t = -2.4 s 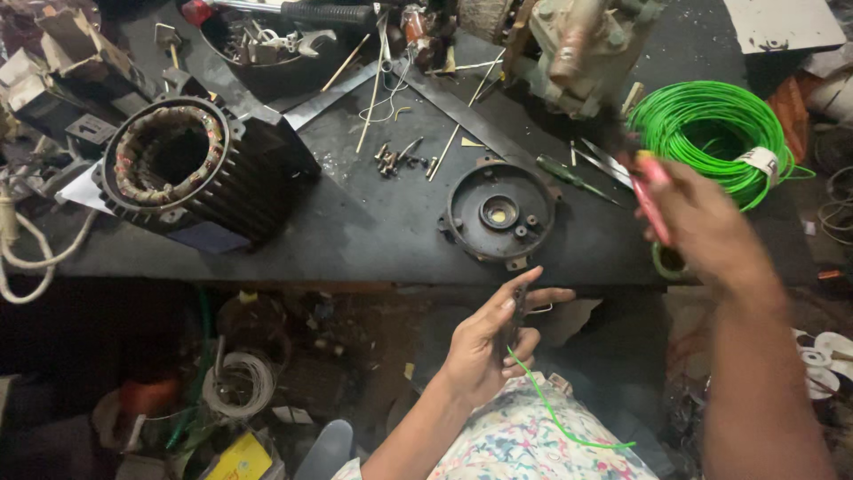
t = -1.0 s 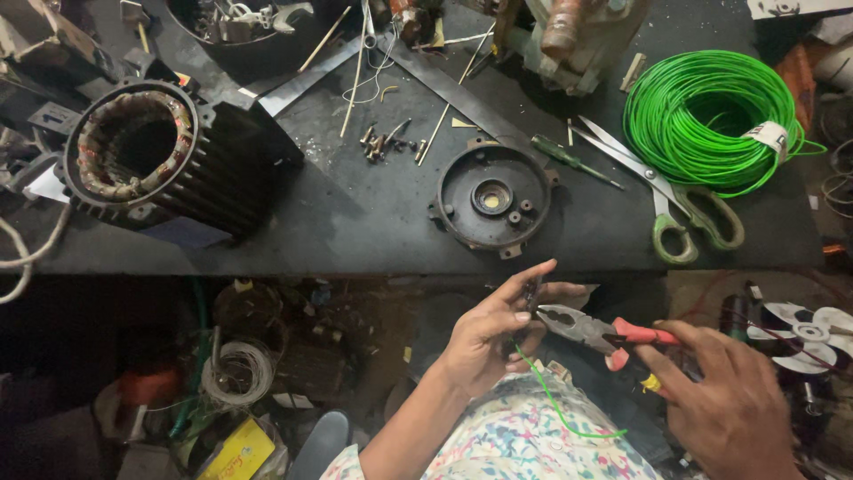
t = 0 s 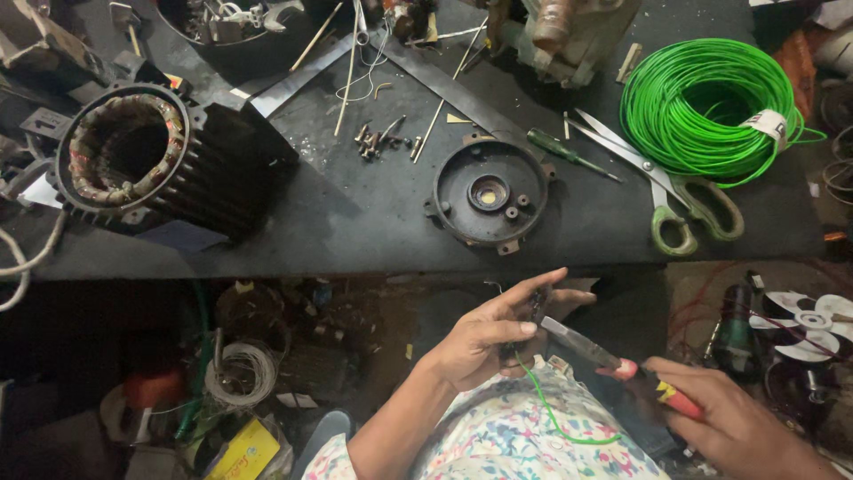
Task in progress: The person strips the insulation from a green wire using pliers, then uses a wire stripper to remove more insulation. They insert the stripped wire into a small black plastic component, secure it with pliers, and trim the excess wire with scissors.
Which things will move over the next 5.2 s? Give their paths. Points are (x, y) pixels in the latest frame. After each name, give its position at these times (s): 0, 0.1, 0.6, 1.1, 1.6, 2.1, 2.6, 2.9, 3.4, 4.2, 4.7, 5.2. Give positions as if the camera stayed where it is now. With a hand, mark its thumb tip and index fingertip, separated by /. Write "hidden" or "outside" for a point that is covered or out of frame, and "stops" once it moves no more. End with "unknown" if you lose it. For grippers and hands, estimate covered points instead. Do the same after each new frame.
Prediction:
red-handled pliers: (624, 369) (626, 377) (619, 389) (625, 354) (625, 354) (626, 370) (629, 388) (679, 346) (666, 141) (642, 168) stops
small black plastic component with green wire lead: (530, 317) (530, 320) (534, 320) (542, 313) (543, 312) (547, 316) (549, 319) (550, 318) (549, 315) (557, 312) stops
left hand: (531, 329)/(565, 272) (533, 330)/(566, 273) (534, 325)/(570, 272) (535, 320)/(571, 267) (538, 317)/(571, 267) (546, 326)/(580, 269) (552, 331)/(585, 270) (556, 334)/(577, 262) (555, 344)/(570, 271) (572, 340)/(564, 264) (571, 339)/(556, 252) (569, 340)/(546, 247)
right hand: (668, 419)/(659, 367) (671, 432)/(650, 398) (669, 438)/(660, 419) (672, 412)/(650, 362) (670, 413)/(652, 364) (672, 428)/(637, 373) (669, 416)/(633, 391) (710, 409)/(679, 384) (669, 182)/(689, 142) (581, 322)/(578, 302) (582, 325)/(581, 305) (584, 323)/(587, 304)

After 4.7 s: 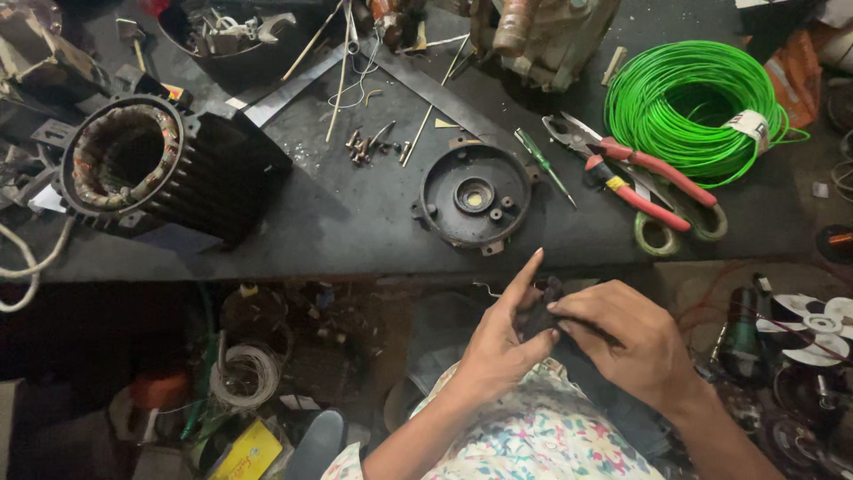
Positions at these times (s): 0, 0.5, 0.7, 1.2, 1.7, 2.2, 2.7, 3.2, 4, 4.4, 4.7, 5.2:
small black plastic component with green wire lead: (540, 312) (541, 312) (546, 309) (531, 314) (518, 313) (518, 314) (523, 314) (524, 314) (528, 314) (531, 317) stops
left hand: (555, 341)/(540, 254) (552, 341)/(529, 249) (555, 329)/(534, 247) (531, 312)/(524, 250) (514, 297)/(528, 251) (513, 294)/(517, 245) (519, 297)/(514, 243) (521, 296)/(515, 242) (523, 297)/(512, 244) (527, 299)/(517, 242) (529, 300)/(516, 243) (531, 297)/(532, 244)
right hand: (565, 326)/(562, 306) (567, 324)/(569, 305) (581, 326)/(580, 303) (553, 330)/(550, 310) (536, 309)/(543, 298) (536, 307)/(542, 296) (539, 311)/(547, 297) (541, 307)/(550, 297) (545, 314)/(551, 304) (548, 314)/(556, 302) (549, 315)/(558, 303) (553, 312)/(554, 284)

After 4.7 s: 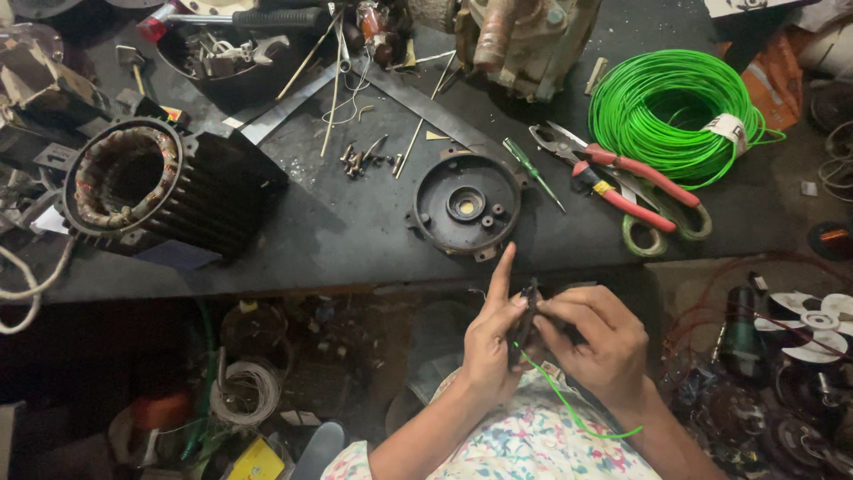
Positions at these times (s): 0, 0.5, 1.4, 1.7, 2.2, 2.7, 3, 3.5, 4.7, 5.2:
red-handled pliers: (605, 175) (605, 175) (605, 175) (605, 175) (605, 175) (595, 170) (624, 187) (541, 349) (532, 349) (528, 350)
small black plastic component with green wire lead: (524, 320) (528, 323) (537, 332) (544, 323) (522, 304) (435, 292) (403, 294) (417, 295) stops
left hand: (521, 303)/(507, 248) (522, 301)/(522, 249) (527, 336)/(520, 262) (542, 339)/(511, 248) (529, 321)/(484, 241) (446, 300)/(380, 237) (416, 297)/(352, 243) (424, 298)/(377, 239) stops
right hand: (540, 317)/(548, 305) (543, 314)/(543, 286) (550, 332)/(559, 308) (566, 332)/(572, 312) (606, 251)/(610, 226) (606, 204)/(622, 168) (642, 220)/(648, 208) (600, 392)/(573, 344) (603, 386)/(562, 361) (605, 390)/(562, 361)

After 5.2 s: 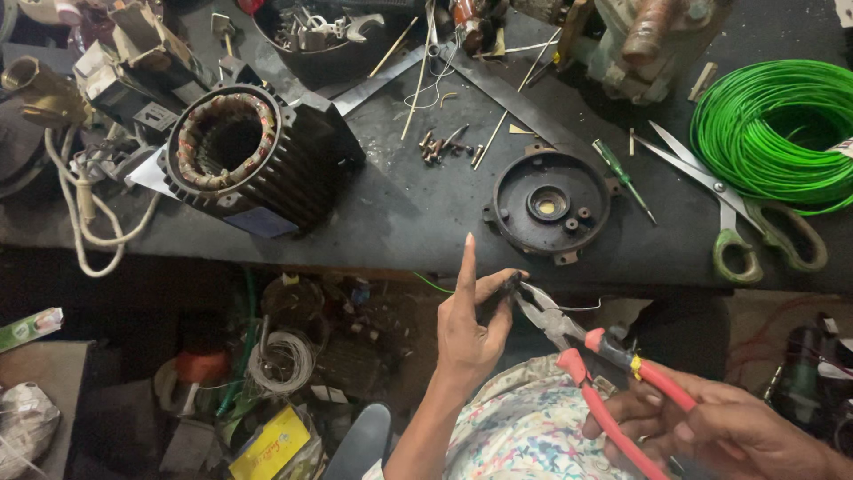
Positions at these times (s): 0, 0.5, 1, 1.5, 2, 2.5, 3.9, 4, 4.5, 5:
red-handled pliers: (600, 365) (602, 372) (606, 372) (606, 375) (608, 380) (611, 381) stops
small black plastic component with green wire lead: (497, 299) (499, 301) (502, 301) (505, 302) (510, 303) (512, 304) (521, 307) (521, 307) (510, 300) (516, 300)
left hand: (503, 304)/(466, 234) (507, 302)/(462, 237) (509, 303)/(466, 235) (511, 305)/(468, 236) (518, 309)/(474, 239) (518, 309)/(475, 238) (525, 311)/(485, 242) (526, 308)/(484, 241) (517, 299)/(469, 235) (520, 307)/(480, 234)
right hand: (684, 419)/(631, 381) (684, 446)/(631, 388) (695, 444)/(635, 399) (709, 449)/(633, 384) (706, 449)/(632, 401) (709, 452)/(629, 409) (679, 471)/(633, 392) (674, 478)/(623, 384) (663, 463)/(633, 392) (716, 470)/(649, 408)

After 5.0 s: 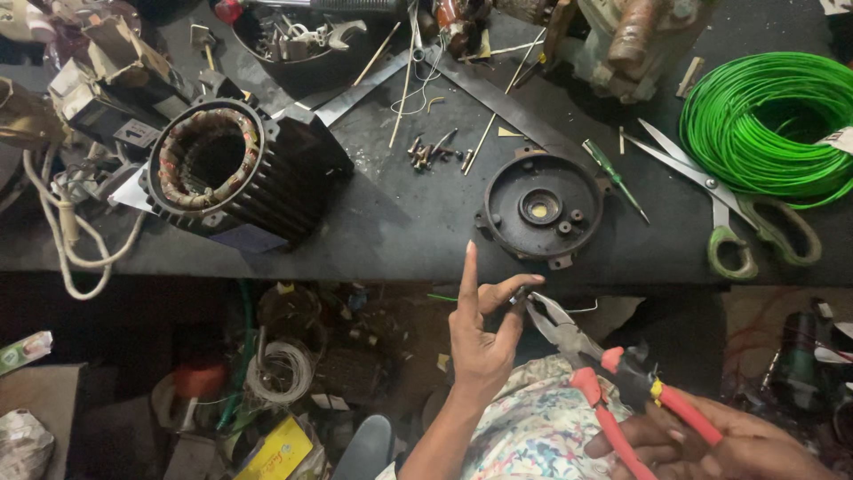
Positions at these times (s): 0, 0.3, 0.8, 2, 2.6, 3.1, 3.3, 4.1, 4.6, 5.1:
left hand: (513, 312)/(469, 240) (512, 314)/(469, 241) (521, 312)/(475, 240) (518, 316)/(477, 241) (522, 316)/(482, 243) (522, 315)/(482, 244) (524, 313)/(481, 244) (514, 291)/(459, 229) (514, 306)/(464, 227) (514, 302)/(469, 227)
right hand: (716, 465)/(647, 404) (713, 457)/(637, 406) (704, 442)/(624, 404) (713, 465)/(643, 419) (709, 469)/(646, 409) (654, 442)/(643, 390) (645, 430)/(636, 389) (704, 456)/(639, 412) (716, 445)/(621, 415) (708, 457)/(644, 430)

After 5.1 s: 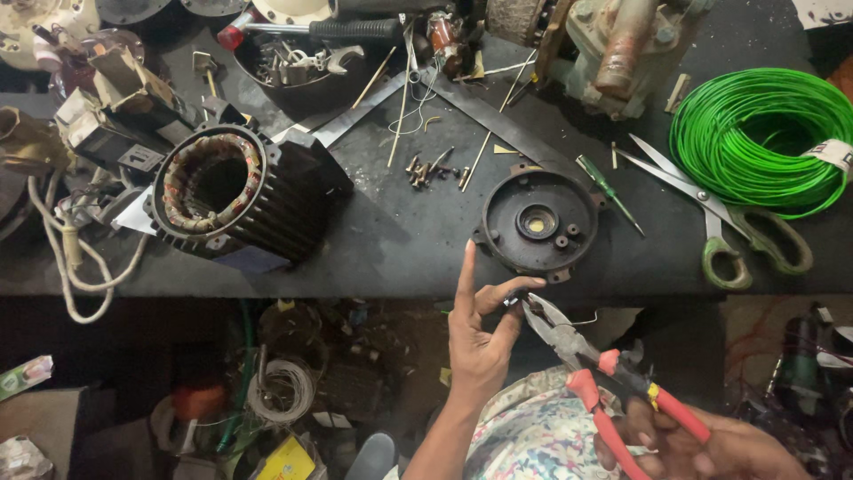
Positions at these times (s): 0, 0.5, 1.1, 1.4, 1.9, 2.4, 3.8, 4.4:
red-handled pliers: (609, 385) (608, 391) (663, 359) (736, 236) (687, 201) (668, 194) stops
small black plastic component with green wire lead: (507, 305) (511, 307) (526, 316) (537, 321) (537, 322) (549, 340) (562, 374) (571, 380)
left hand: (514, 314)/(468, 241) (519, 315)/(473, 239) (515, 318)/(479, 263) (518, 316)/(499, 274) (523, 317)/(485, 280) (548, 343)/(522, 312) (569, 385)/(525, 314) (579, 385)/(537, 321)
right hand: (710, 464)/(646, 439) (676, 446)/(632, 402) (722, 437)/(661, 373) (745, 298)/(742, 246) (698, 254)/(708, 198) (570, 348)/(558, 325) (586, 388)/(564, 355) (599, 374)/(581, 358)

